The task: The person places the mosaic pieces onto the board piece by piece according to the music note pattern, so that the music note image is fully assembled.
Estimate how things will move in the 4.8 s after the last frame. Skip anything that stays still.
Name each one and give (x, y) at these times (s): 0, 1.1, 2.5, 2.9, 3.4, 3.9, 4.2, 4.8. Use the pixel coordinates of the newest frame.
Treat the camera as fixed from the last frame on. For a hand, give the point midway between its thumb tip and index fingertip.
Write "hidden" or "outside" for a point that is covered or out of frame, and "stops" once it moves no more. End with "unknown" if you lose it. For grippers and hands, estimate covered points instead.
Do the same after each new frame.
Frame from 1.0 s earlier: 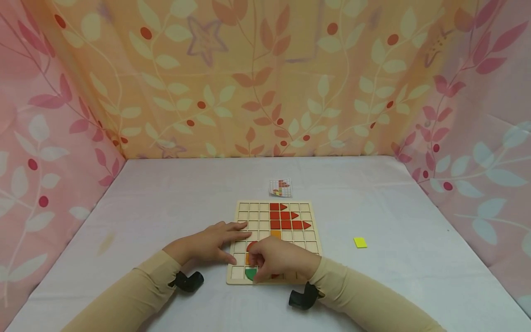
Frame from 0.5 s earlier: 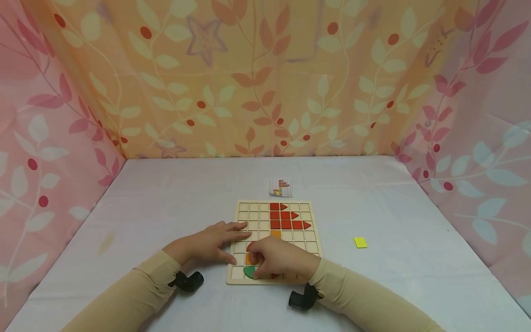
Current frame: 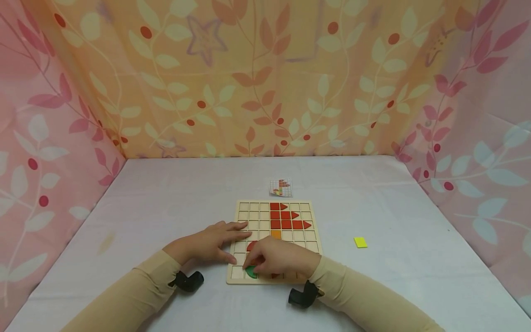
yellow square mosaic tile: (360, 243) (360, 243) (360, 243) (360, 243) (360, 242) (361, 248) (342, 239) (281, 247)
right hand: (247, 274) (252, 274) (308, 242) (346, 233) (361, 242) (361, 247) (343, 238) (282, 249)

